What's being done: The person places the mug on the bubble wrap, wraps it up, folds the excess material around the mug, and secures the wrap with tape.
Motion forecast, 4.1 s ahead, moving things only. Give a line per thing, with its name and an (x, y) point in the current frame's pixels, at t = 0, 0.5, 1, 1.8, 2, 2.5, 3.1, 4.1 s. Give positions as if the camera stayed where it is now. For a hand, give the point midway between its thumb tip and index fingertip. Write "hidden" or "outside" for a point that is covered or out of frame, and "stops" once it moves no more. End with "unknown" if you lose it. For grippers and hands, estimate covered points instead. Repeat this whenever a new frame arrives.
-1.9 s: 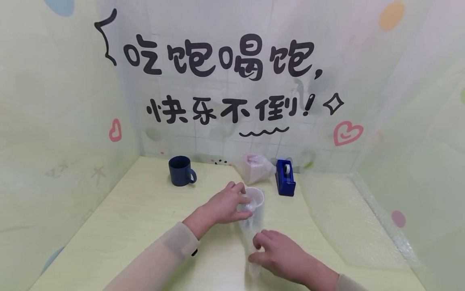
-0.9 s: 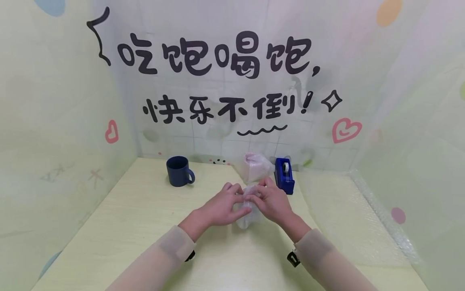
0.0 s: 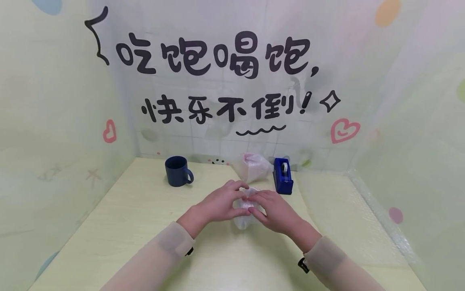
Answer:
right hand: (242, 204) (243, 204) (244, 204) (244, 204) (244, 204) (245, 205) (280, 174) (282, 176)

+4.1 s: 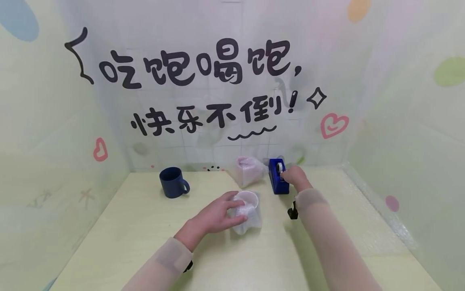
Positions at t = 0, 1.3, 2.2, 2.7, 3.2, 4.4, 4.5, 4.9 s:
strip of clear tape: hidden hidden (281, 181) (280, 186) (283, 203) (278, 189) (277, 188) (267, 185)
right hand: (277, 176) (280, 182) (276, 186) (274, 194) (279, 214) unknown

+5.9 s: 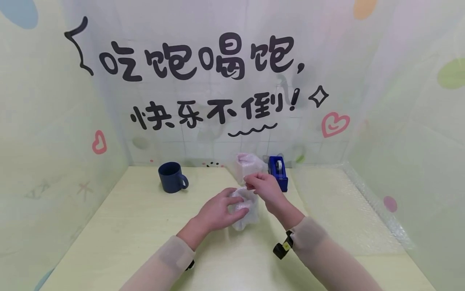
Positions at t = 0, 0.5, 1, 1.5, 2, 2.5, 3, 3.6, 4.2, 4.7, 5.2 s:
white mug in bubble wrap: (243, 209) (244, 209) (244, 210) (244, 210) (244, 210) (244, 210) (244, 209) (240, 207) (234, 206) (229, 195) (223, 177)
left hand: (239, 205) (239, 205) (239, 205) (239, 204) (239, 204) (239, 206) (240, 206) (223, 196) (218, 208) (213, 198) (210, 185)
right hand: (238, 180) (236, 181) (237, 184) (235, 186) (235, 188) (236, 189) (244, 185) (241, 213) (241, 202) (237, 194) (228, 181)

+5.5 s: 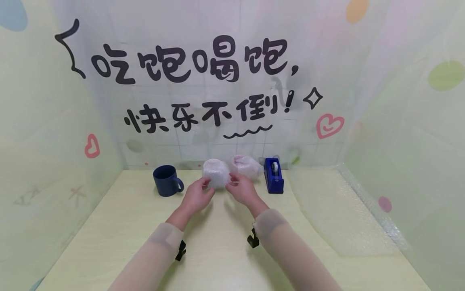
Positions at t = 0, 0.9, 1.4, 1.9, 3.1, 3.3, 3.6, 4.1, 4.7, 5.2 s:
clear bubble wrap sheet: (337, 209) (337, 209) (337, 209) hidden (243, 237) (239, 235) (238, 234) (234, 233) stops
left hand: (206, 184) (211, 191) (214, 203) (210, 207) (208, 225) (204, 236) (203, 235) (202, 228) (164, 174) (153, 179)
right hand: (222, 179) (226, 180) (273, 195) unknown

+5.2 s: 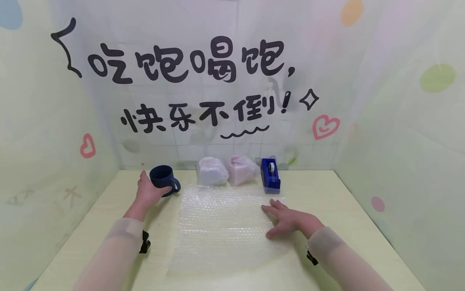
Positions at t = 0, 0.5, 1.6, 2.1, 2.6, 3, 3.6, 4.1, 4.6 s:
dark blue mug: (163, 180) (163, 181) (184, 169) (229, 189) (240, 204) (240, 207) stops
left hand: (150, 179) (153, 178) (178, 169) (222, 189) (233, 204) (234, 207) (237, 207) stops

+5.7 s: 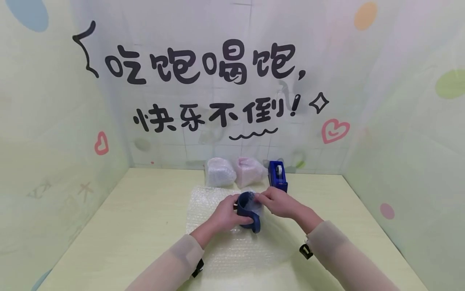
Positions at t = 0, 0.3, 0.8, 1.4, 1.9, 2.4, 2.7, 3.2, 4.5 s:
clear bubble wrap sheet: (237, 233) (236, 233) (236, 233) (235, 232) (242, 237) (246, 237) (246, 238) (251, 238) (254, 233)
left hand: (244, 210) (244, 210) (238, 210) (191, 193) (232, 194) (236, 204) (235, 206) (235, 211) (238, 209)

